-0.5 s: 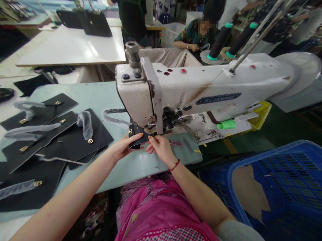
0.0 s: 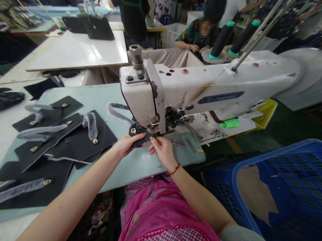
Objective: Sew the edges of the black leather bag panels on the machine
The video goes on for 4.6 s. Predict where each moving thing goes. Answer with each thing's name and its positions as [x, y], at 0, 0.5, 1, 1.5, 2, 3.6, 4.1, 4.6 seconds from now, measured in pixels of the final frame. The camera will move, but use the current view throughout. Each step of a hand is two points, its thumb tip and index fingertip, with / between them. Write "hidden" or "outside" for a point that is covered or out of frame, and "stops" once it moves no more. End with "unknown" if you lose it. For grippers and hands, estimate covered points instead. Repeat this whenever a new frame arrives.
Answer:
black leather bag panel with wrapped handle: [139, 133] [138, 131] [137, 129] [133, 126] [128, 140] [129, 147] stops
pink thread snips: [178, 143] [178, 143] [178, 143] [178, 143] [178, 143] [164, 152] [148, 141] [164, 145]
left hand: [145, 135]/[145, 135] [144, 132]/[144, 133] [144, 131]/[143, 132] [144, 136]/[143, 137] [151, 143]/[150, 141] unknown
right hand: [151, 137]/[151, 148] [151, 135]/[148, 145] [149, 133]/[144, 142] [150, 134]/[148, 144] [155, 134]/[157, 144] [165, 154]/[164, 150] [151, 145]/[152, 146] [171, 145]/[170, 143]

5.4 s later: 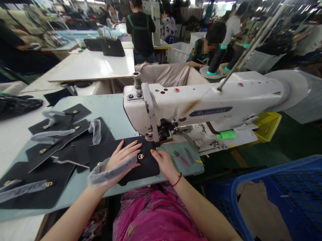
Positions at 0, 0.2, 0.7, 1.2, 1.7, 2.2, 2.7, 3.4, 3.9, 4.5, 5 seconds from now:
black leather bag panel with wrapped handle: [123, 159] [123, 161] [126, 161] [130, 154] [125, 155] [122, 156] [121, 154] [120, 154] [126, 150] [127, 143] [125, 147]
left hand: [138, 162]/[141, 152] [137, 162]/[142, 157] [138, 161]/[140, 155] [139, 152]/[140, 148] [138, 149]/[138, 144] [139, 147]/[138, 143] [138, 150]/[138, 143] [138, 147]/[138, 145] unknown
right hand: [152, 151]/[155, 160] [152, 151]/[155, 160] [152, 149]/[158, 158] [151, 145]/[158, 154] [155, 155]/[155, 164] [155, 153]/[154, 164] [155, 154]/[156, 167] [154, 152]/[156, 164] [152, 145]/[153, 157] [151, 141]/[150, 153] [152, 141]/[151, 153]

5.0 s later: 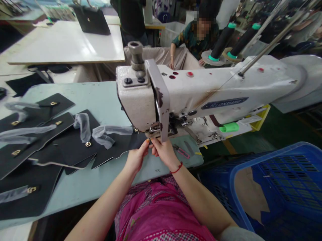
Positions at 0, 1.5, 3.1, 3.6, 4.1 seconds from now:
black leather bag panel with wrapped handle: [121, 144] [122, 147] [132, 164] [128, 162] [149, 173]
left hand: [149, 141]/[147, 146] [151, 140]/[149, 146] [143, 137]/[141, 136] [144, 125]/[143, 121] [150, 138]/[149, 130]
right hand: [152, 137]/[151, 149] [154, 143]/[154, 148] [150, 141]/[145, 144] [144, 140]/[146, 150] [149, 142]/[152, 150]

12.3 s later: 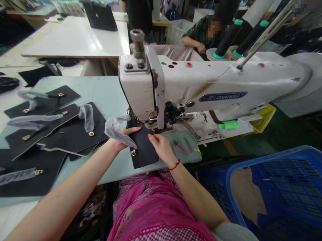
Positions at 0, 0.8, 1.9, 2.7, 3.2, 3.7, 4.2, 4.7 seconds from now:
black leather bag panel with wrapped handle: [142, 139] [142, 136] [147, 140] [143, 134] [141, 135] [137, 133] stops
left hand: [141, 130]/[143, 125] [141, 129]/[144, 125] [148, 137]/[147, 133] unknown
right hand: [149, 135]/[153, 145] [150, 137]/[148, 139] [159, 131]/[162, 137] [156, 134]/[157, 142] [154, 137]/[155, 144] [153, 142]/[153, 147] [153, 146]/[148, 145] [155, 143]/[154, 153]

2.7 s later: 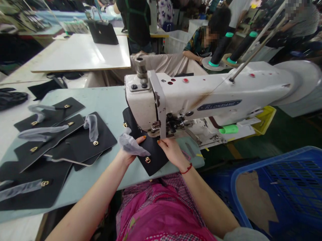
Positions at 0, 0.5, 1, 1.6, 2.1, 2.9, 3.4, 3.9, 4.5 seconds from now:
black leather bag panel with wrapped handle: [146, 142] [144, 142] [140, 141] [141, 141] [141, 142] [140, 141] [141, 141] [141, 142] [139, 137]
right hand: [158, 141]/[160, 149] [156, 144]/[158, 151] [156, 150]/[155, 154] [156, 153]/[151, 152] [158, 151]/[156, 160] [157, 151]/[158, 161] [157, 151]/[156, 160] [157, 150]/[157, 160] [155, 142]/[155, 151]

